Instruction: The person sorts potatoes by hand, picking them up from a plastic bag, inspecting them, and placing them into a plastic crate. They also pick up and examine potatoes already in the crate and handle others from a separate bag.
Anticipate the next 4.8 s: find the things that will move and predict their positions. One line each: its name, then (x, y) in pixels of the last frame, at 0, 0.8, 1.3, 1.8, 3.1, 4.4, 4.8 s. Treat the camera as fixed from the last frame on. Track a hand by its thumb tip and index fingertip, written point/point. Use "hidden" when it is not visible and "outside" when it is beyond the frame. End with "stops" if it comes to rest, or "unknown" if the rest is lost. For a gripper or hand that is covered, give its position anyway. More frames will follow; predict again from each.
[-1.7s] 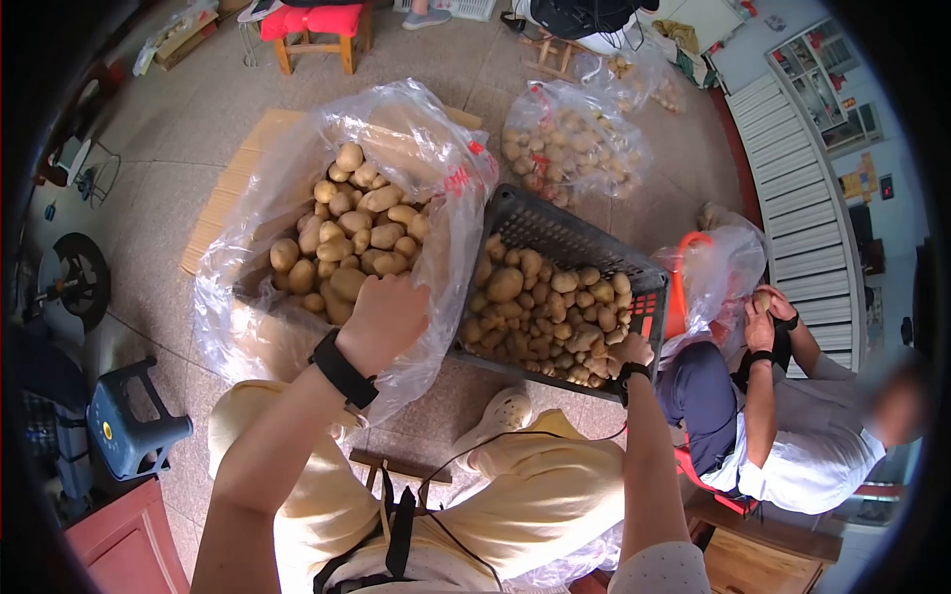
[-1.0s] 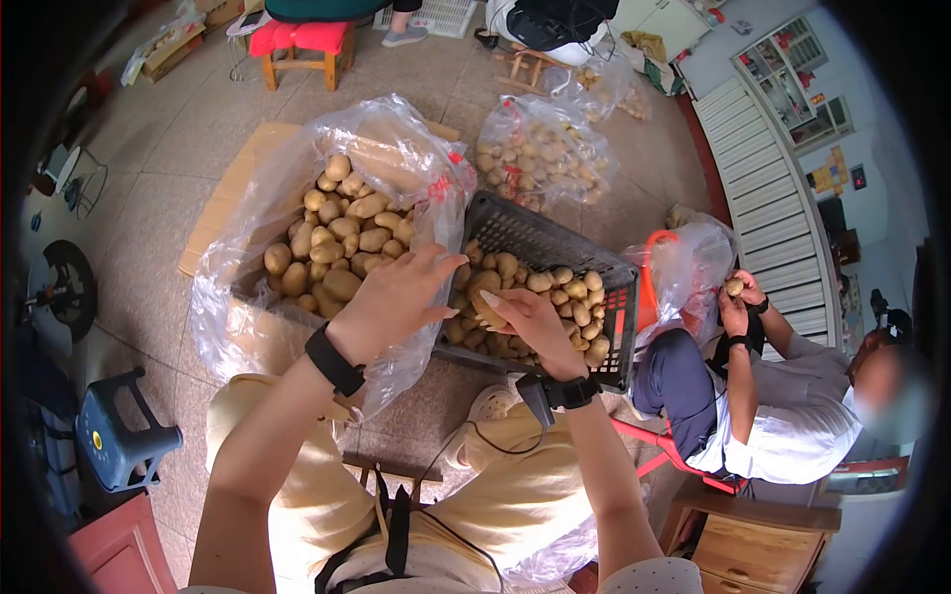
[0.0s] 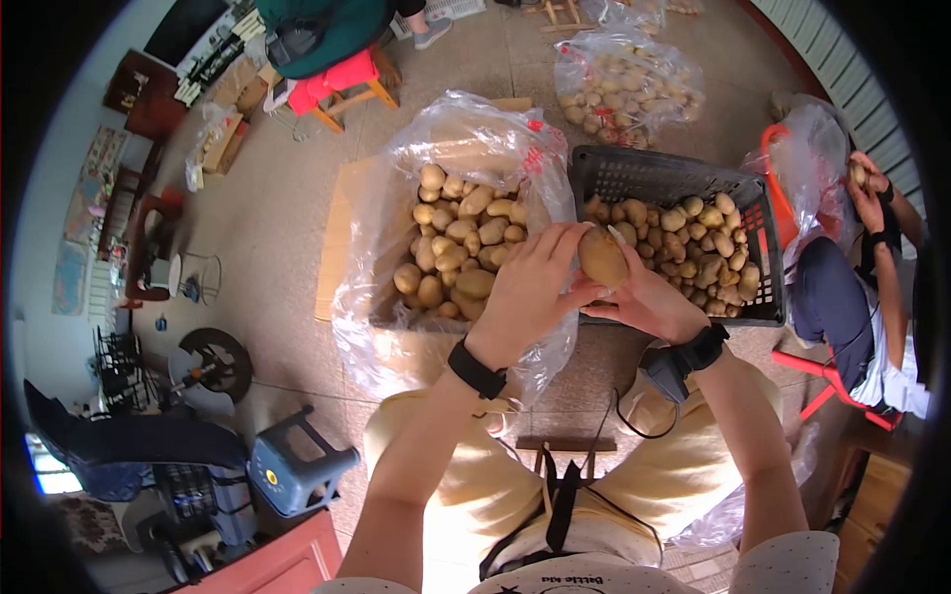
rough brown potato: (602, 257) (574, 265) (560, 268) (579, 260) (563, 274) (596, 258) (597, 260)
left hand: (596, 290)/(589, 228) (583, 294)/(563, 239) (568, 297)/(548, 242) (583, 299)/(575, 237) (567, 239)/(568, 272) (561, 236)/(564, 280) (590, 291)/(585, 229)
right hand: (621, 238)/(576, 257) (614, 242)/(584, 265) (578, 289)/(576, 283) (581, 280)/(571, 285) (579, 309)/(580, 250) (592, 267)/(579, 253) (609, 247)/(581, 255)

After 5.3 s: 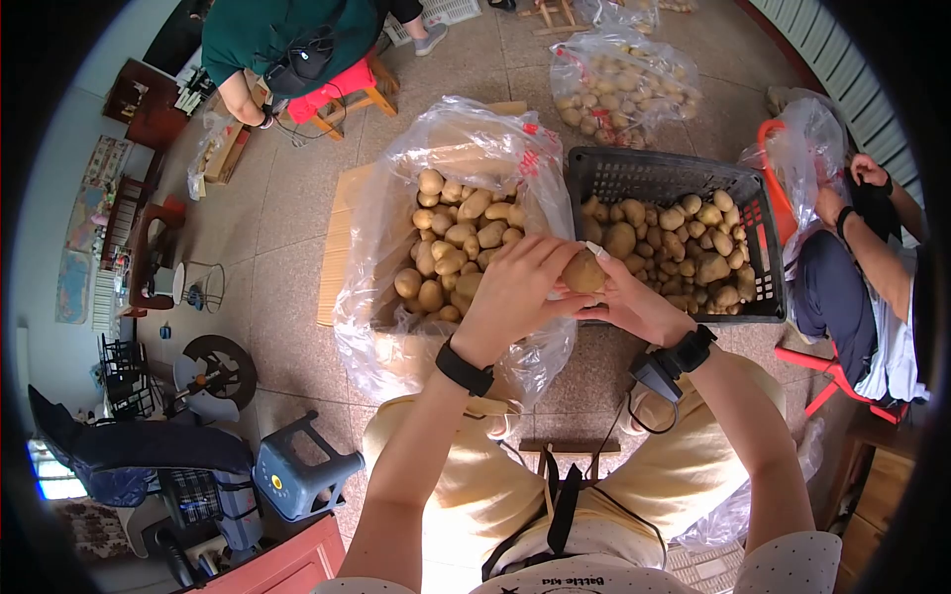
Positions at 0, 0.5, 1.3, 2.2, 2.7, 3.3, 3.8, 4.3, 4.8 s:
rough brown potato: (582, 272) (580, 275) (574, 280) (458, 264) (477, 242) stops
left hand: (581, 298)/(576, 247) (587, 301)/(565, 260) (582, 308)/(558, 260) (498, 302)/(478, 279) (530, 297)/(514, 279) (527, 288)/(512, 269) (538, 288)/(526, 270) (549, 289)/(536, 270) (550, 286)/(531, 272)
right hand: (595, 253)/(561, 269) (593, 257)/(561, 273) (584, 276)/(561, 286) (601, 258)/(583, 266) (677, 256)/(684, 262) (680, 295)/(678, 282) (664, 283)/(659, 277) (666, 278)/(664, 277) (664, 247)/(686, 251)

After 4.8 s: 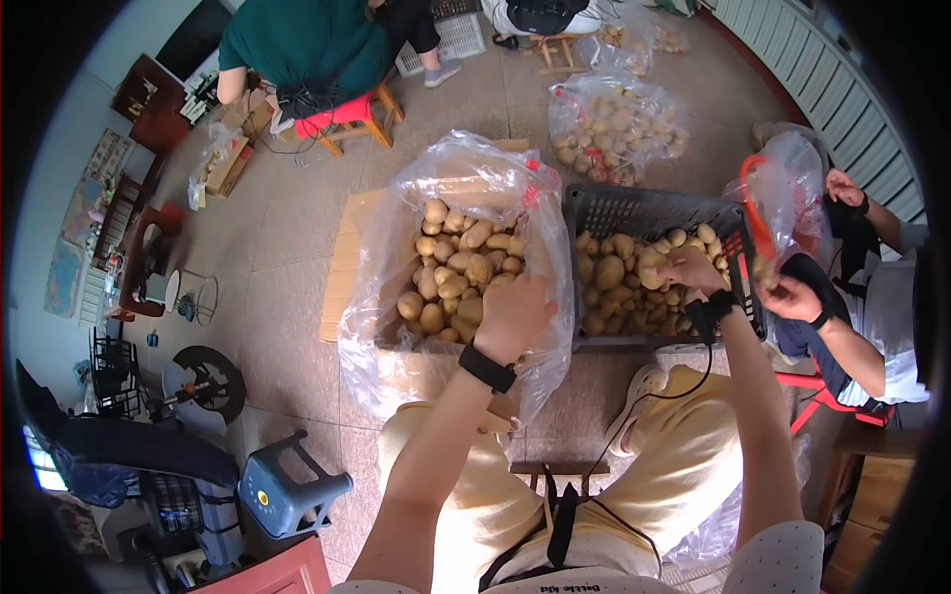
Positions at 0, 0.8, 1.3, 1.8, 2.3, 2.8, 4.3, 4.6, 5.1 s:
large yellowish potato: (652, 267) (606, 280) (596, 290) (583, 303) (576, 315) (544, 270) (580, 294) (579, 295) (571, 298)
left hand: (553, 305)/(536, 293) (560, 296)/(552, 271) (548, 302)/(534, 273) (564, 333)/(580, 269) (573, 336)/(585, 284) (562, 272)/(550, 273) (570, 290)/(558, 258) (593, 327)/(580, 264) (588, 319)/(568, 275)
right hand: (653, 272)/(672, 276) (618, 280)/(608, 285) (611, 288)/(597, 293) (600, 293)/(583, 304) (596, 297)/(576, 315) (599, 287)/(586, 276) (598, 284)/(575, 302) (603, 282)/(573, 310) (600, 285)/(567, 329)

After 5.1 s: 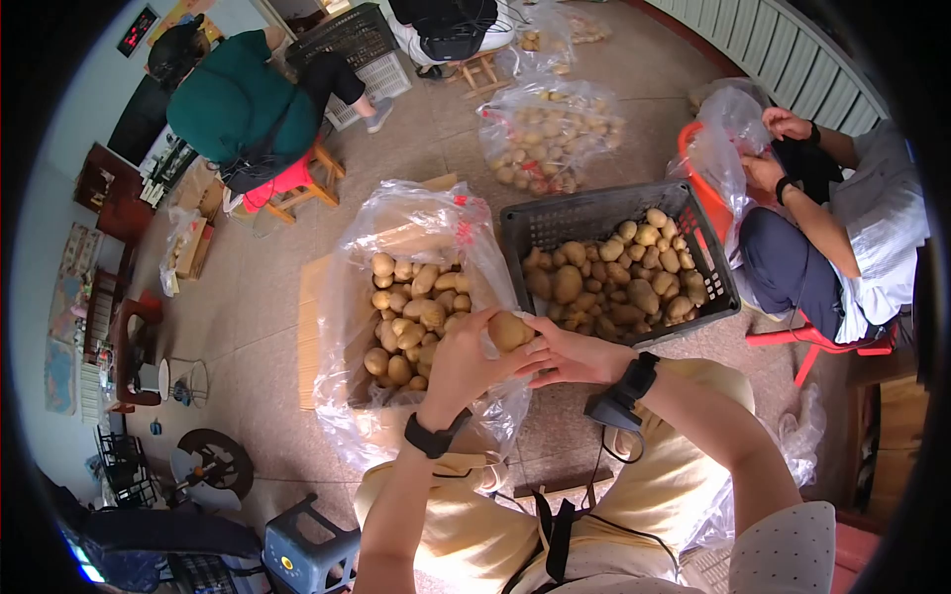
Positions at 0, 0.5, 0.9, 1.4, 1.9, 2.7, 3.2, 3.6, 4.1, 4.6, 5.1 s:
large yellowish potato: (508, 331) (418, 352) (422, 352) (427, 353) stops
large oblong brown potato: hidden hidden hidden hidden hidden hidden hidden hidden hidden (582, 263) (555, 329)
left hand: (523, 351)/(497, 312) (466, 352)/(438, 328) (485, 329)/(475, 332) (495, 320)/(479, 338) (495, 320)/(486, 332) (501, 326)/(490, 336) (510, 319)/(494, 335) (509, 318)/(493, 331) (508, 325)/(494, 335) (501, 314)/(485, 326) (497, 328)/(488, 303)
right hand: (529, 314)/(511, 363) (539, 318)/(525, 362) (548, 303)/(538, 330) (572, 273)/(565, 291) (602, 255)/(603, 261) (639, 276)/(653, 275) (607, 302)/(611, 299) (615, 299)/(612, 297) (617, 303)/(620, 303) (578, 275)/(599, 260) (552, 320)/(561, 337)

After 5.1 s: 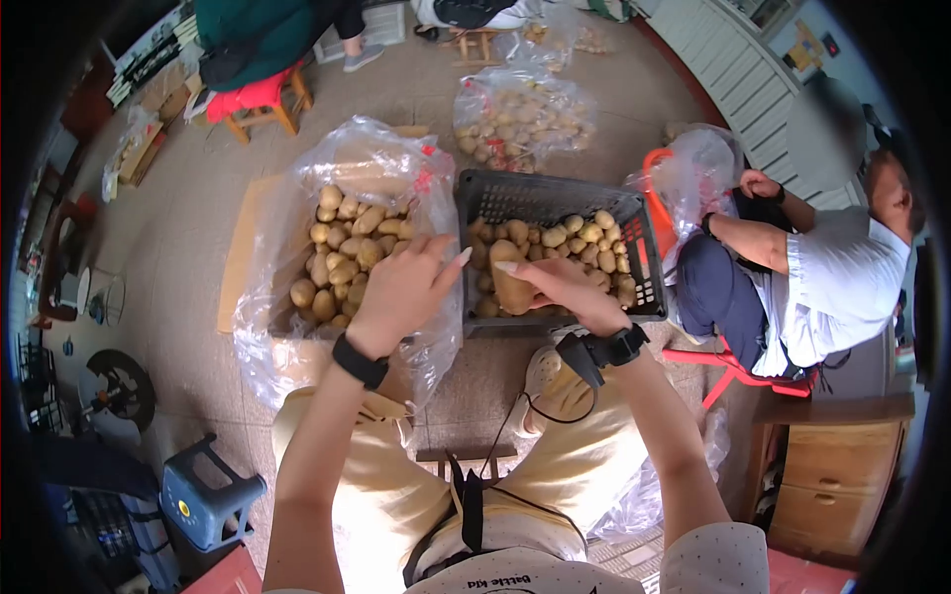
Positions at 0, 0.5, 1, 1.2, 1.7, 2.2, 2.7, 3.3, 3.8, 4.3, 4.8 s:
large oblong brown potato: (510, 278) (514, 269) (496, 260) (484, 249) (479, 268) (477, 265) (464, 283) (443, 254) (388, 260) (389, 279) (390, 296)
left hand: (455, 264)/(450, 239) (484, 274)/(474, 220) (468, 261)/(461, 217) (460, 244)/(455, 208) (450, 265)/(449, 237) (488, 294)/(476, 228) (475, 301)/(482, 247) (462, 255)/(459, 261) (383, 237)/(416, 259) (380, 251)/(407, 254) (505, 330)/(483, 337)
right hand: (512, 266)/(510, 289) (550, 253)/(521, 263) (530, 239)/(498, 248) (512, 227)/(479, 243) (502, 238)/(472, 257) (503, 238)/(467, 254) (489, 278)/(468, 268) (488, 254)/(457, 291) (512, 236)/(480, 256) (530, 217)/(503, 233) (564, 216)/(551, 242)

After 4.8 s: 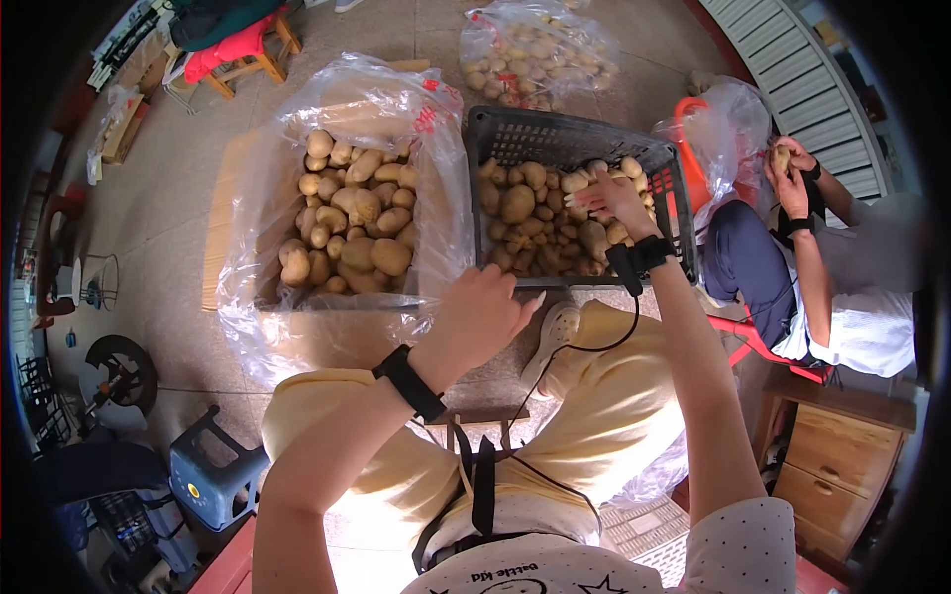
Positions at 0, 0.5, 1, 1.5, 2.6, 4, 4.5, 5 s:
smooth yellow potato: hidden hidden hidden hidden hidden (506, 227) (491, 205) (476, 224)
left hand: (528, 305)/(501, 312) (522, 346)/(500, 346) (514, 356)/(505, 351) (514, 372)/(510, 368) (500, 351)/(495, 344) (506, 267)/(507, 187) (513, 230)/(485, 203) (470, 196)/(473, 236)
right hand: (596, 165)/(579, 194) (552, 209)/(550, 229) (589, 179)/(586, 206) (622, 194)/(620, 206) (626, 239)/(638, 219) (516, 218)/(490, 214) (525, 196)/(504, 226) (515, 242)/(508, 166)

